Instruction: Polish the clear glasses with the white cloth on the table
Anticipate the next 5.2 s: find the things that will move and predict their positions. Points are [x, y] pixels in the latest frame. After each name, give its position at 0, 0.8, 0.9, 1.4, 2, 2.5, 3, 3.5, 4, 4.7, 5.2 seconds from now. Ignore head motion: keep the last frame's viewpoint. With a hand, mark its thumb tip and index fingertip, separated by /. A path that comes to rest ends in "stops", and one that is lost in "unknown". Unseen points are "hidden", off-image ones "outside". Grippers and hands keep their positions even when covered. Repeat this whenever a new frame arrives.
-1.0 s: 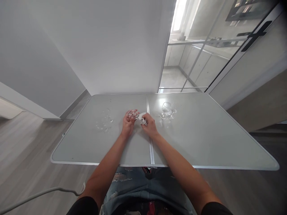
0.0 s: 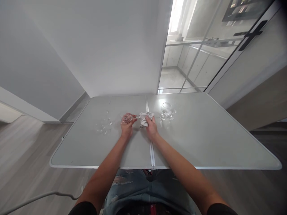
white cloth: [144, 119] [143, 118] [141, 121] [140, 123] [140, 123] [140, 123] [137, 120] [144, 127] [144, 124] [175, 133] [183, 122]
clear stemmed glass: [131, 119] [131, 121] [129, 121] [126, 120] [126, 120] [125, 119] [125, 119] [127, 118] [134, 120] [176, 127] [185, 111]
left hand: [135, 119]/[130, 115] [138, 119]/[137, 118] [138, 119]/[136, 117] [134, 117]/[134, 117] [135, 118]/[134, 118] [135, 117]/[134, 118] [134, 117]/[132, 117] [136, 117]/[134, 118] [142, 122]/[141, 120] [142, 124]/[141, 129] [145, 125]/[138, 131]
right hand: [148, 116]/[148, 114] [142, 121]/[141, 119] [141, 122]/[141, 121] [141, 123]/[140, 121] [140, 123]/[139, 121] [140, 123]/[139, 121] [141, 128]/[133, 125] [144, 125]/[143, 128] [141, 123]/[139, 120] [167, 127]/[165, 126] [180, 116]/[180, 116]

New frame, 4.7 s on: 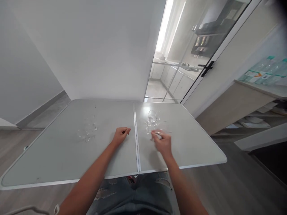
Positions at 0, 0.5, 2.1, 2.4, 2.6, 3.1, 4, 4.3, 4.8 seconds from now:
white cloth: [159, 137] [165, 127] [174, 143] [148, 143] [139, 137] [141, 129] [138, 137] [139, 135] [140, 135]
clear stemmed glass: [161, 131] [166, 118] [162, 120] stops
clear stemmed glass: [84, 133] [84, 133] [84, 136] [96, 136] [130, 131] [137, 131] [136, 136] stops
left hand: [130, 129]/[128, 134] [133, 130]/[125, 136] [90, 135]/[78, 136] [103, 135]/[96, 129] [129, 136]/[126, 126] [135, 136]/[135, 128] [135, 142]/[136, 132] [135, 139]/[135, 131] [136, 144]/[136, 132]
right hand: [153, 131]/[151, 131] [163, 122]/[163, 122] [174, 142]/[168, 144] [157, 134]/[153, 133] [151, 128]/[147, 126] [142, 134]/[143, 122] [144, 143]/[140, 128] [144, 139]/[140, 124] [145, 145]/[134, 136]

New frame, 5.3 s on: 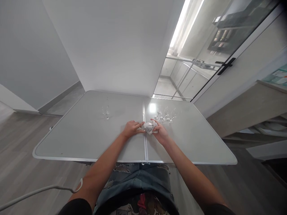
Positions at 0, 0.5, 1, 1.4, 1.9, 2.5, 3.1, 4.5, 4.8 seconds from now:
white cloth: [149, 127] [149, 128] [151, 126] [151, 127] [149, 127] [149, 126] [150, 128] [142, 115] [144, 117]
clear stemmed glass: [147, 127] [147, 128] [149, 127] [148, 127] [148, 127] [147, 125] [148, 127] [140, 118] [143, 121]
left hand: [145, 132]/[144, 123] [146, 134]/[146, 125] [146, 133]/[146, 123] [146, 132]/[145, 125] [146, 131]/[144, 124] [145, 128]/[145, 121] [146, 130]/[144, 124] [137, 121]/[140, 120] [142, 125]/[142, 125]
right hand: [153, 130]/[151, 119] [155, 134]/[149, 121] [156, 134]/[149, 122] [156, 135]/[148, 123] [156, 133]/[150, 119] [154, 128]/[151, 115] [156, 131]/[150, 117] [140, 123]/[138, 115] [144, 120]/[143, 120]

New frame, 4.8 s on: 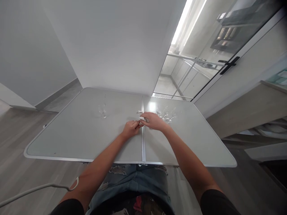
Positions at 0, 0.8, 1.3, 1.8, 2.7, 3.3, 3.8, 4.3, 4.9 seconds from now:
white cloth: [143, 117] [132, 111] [143, 119] [141, 119] [143, 119] [137, 124] [137, 126] [137, 127] [134, 124]
clear stemmed glass: [141, 121] [140, 120] [140, 120] [140, 119] [141, 119] [137, 117] [134, 115] stops
left hand: [140, 125]/[140, 125] [135, 122]/[135, 124] [139, 123]/[140, 124] [138, 121]/[138, 122] [137, 122]/[138, 120] [135, 120]/[135, 123] [134, 118]/[136, 113] stops
right hand: [142, 121]/[141, 120] [135, 121]/[131, 116] [140, 117]/[141, 118] [144, 118]/[145, 112] [150, 112]/[144, 115] [136, 121]/[136, 119] [137, 121]/[135, 122] [135, 123]/[135, 126] [136, 122]/[135, 121]

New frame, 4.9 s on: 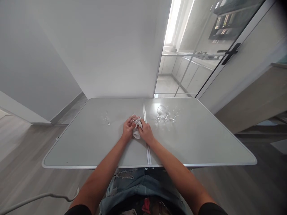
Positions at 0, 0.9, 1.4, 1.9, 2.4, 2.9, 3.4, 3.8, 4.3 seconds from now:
white cloth: [137, 128] [138, 130] [139, 128] [140, 131] [143, 134] [142, 133] [139, 127] stops
right hand: [138, 126]/[137, 124] [136, 126]/[137, 129] [138, 126]/[138, 126] [138, 126]/[138, 130] [139, 127]/[139, 132] [139, 126]/[138, 132] [138, 125]/[138, 125] [138, 125]/[138, 124] [142, 120]/[140, 124]

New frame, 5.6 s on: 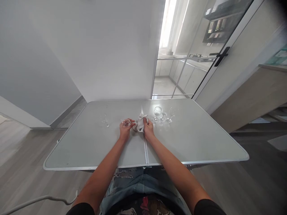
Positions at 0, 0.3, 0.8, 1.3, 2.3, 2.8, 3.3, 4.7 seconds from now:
white cloth: [140, 124] [141, 125] [138, 124] [138, 126] [139, 130] [138, 130] [138, 128] [141, 126]
right hand: [145, 118]/[142, 121] [144, 119]/[141, 121] [141, 122]/[139, 118] [140, 122]/[136, 121] [138, 123]/[135, 123] [137, 126]/[135, 126] [138, 126]/[137, 126] [140, 126]/[139, 123]

